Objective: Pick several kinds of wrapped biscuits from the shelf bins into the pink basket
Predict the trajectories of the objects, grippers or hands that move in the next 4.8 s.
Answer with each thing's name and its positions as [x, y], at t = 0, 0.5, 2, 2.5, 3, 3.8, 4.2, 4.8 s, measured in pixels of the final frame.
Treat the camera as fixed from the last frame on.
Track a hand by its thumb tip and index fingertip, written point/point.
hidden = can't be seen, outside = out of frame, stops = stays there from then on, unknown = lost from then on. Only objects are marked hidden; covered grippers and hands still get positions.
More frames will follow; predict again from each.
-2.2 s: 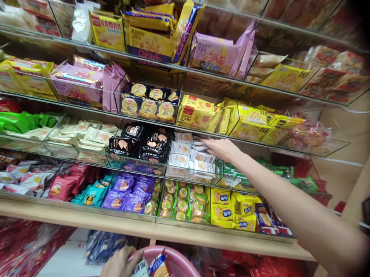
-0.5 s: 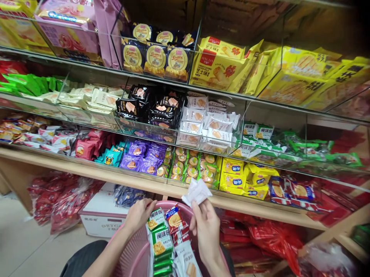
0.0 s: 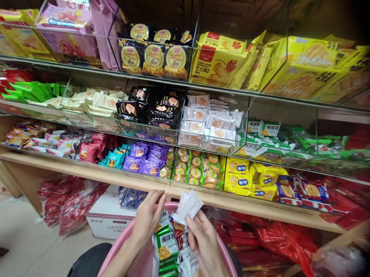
small bunch of white biscuit packets: [188, 207] [179, 212] [174, 220] [183, 236] [195, 237] [194, 233] [212, 256] [203, 265]
left hand: [166, 199]/[167, 195] [188, 224]/[177, 198] [179, 235]/[179, 211] [180, 236]/[181, 219] [190, 265]/[200, 238] [197, 241]/[189, 219] outside/[208, 247] outside
right hand: [188, 218]/[187, 206] [183, 234]/[187, 212] [201, 236]/[208, 208] [199, 230]/[184, 225] [205, 232]/[185, 231] [213, 248]/[205, 225] unknown

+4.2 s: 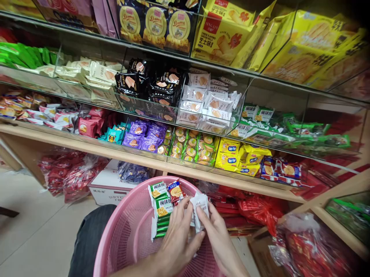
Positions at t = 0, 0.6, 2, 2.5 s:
small bunch of white biscuit packets: [198, 209] [190, 217] [190, 220] [188, 222]
left hand: [198, 234]/[196, 203] [181, 233]/[180, 246] [177, 230]/[179, 248] [176, 237]/[179, 233]

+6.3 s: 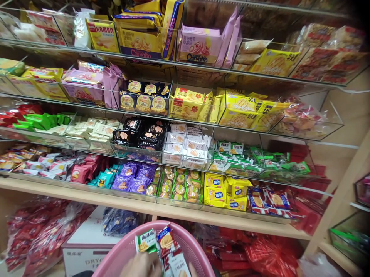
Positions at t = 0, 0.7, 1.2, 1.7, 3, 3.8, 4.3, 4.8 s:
stack of white biscuit packets: [178, 129] [178, 129] [178, 129] [178, 129] [178, 129] [178, 129] [178, 129] [174, 135]
left hand: [152, 249]/[153, 261] [137, 233]/[135, 228] [126, 237]/[138, 224] [122, 239]/[138, 223] unknown

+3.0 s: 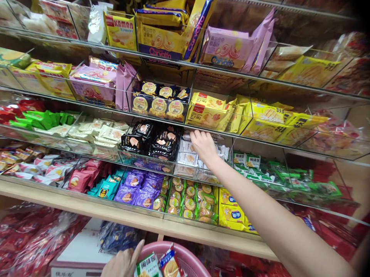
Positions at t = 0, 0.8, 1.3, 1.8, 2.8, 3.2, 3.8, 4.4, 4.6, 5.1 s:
stack of white biscuit packets: [188, 136] [188, 136] [188, 136] [187, 142] [190, 142] [195, 138] [221, 259] outside outside outside
right hand: [195, 139]/[193, 136] [194, 145]/[193, 145] [191, 147]/[190, 145] [188, 151]/[186, 140] [190, 148]/[190, 137] [195, 148]/[198, 131] [225, 259]/[219, 245] [235, 275]/[222, 265] [235, 275]/[222, 268] [230, 276]/[226, 259]

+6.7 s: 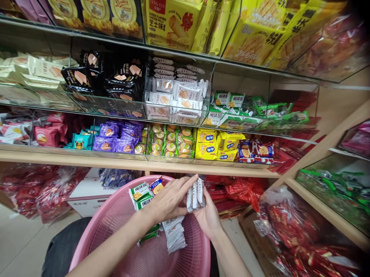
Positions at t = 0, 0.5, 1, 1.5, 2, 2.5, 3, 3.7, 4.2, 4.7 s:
stack of white biscuit packets: [195, 195] [196, 191] [198, 191] [188, 187] [136, 262] [156, 207] [185, 193] [189, 200] [180, 204] [181, 206]
left hand: [190, 208]/[198, 176] [197, 207]/[192, 171] [202, 194]/[195, 177] [194, 187]/[181, 168] [141, 254]/[149, 231] [159, 207]/[162, 198] [190, 191]/[177, 177] [175, 226]/[175, 224] [171, 231]/[173, 228] [168, 233]/[170, 233]
right hand: [204, 187]/[196, 182] [204, 188]/[198, 182] [206, 189]/[197, 181] [202, 192]/[198, 178] [179, 211]/[184, 185] [190, 199]/[188, 186] [201, 192]/[197, 181] [189, 200]/[190, 193] [182, 208]/[182, 201] [187, 214]/[180, 197]

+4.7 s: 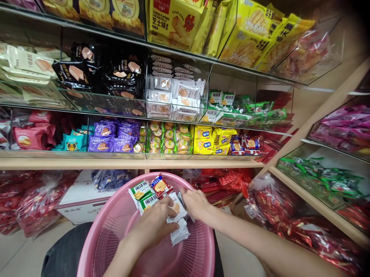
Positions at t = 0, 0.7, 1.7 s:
right hand: [190, 206]/[181, 191] [186, 205]/[179, 190] [190, 230]/[183, 194]

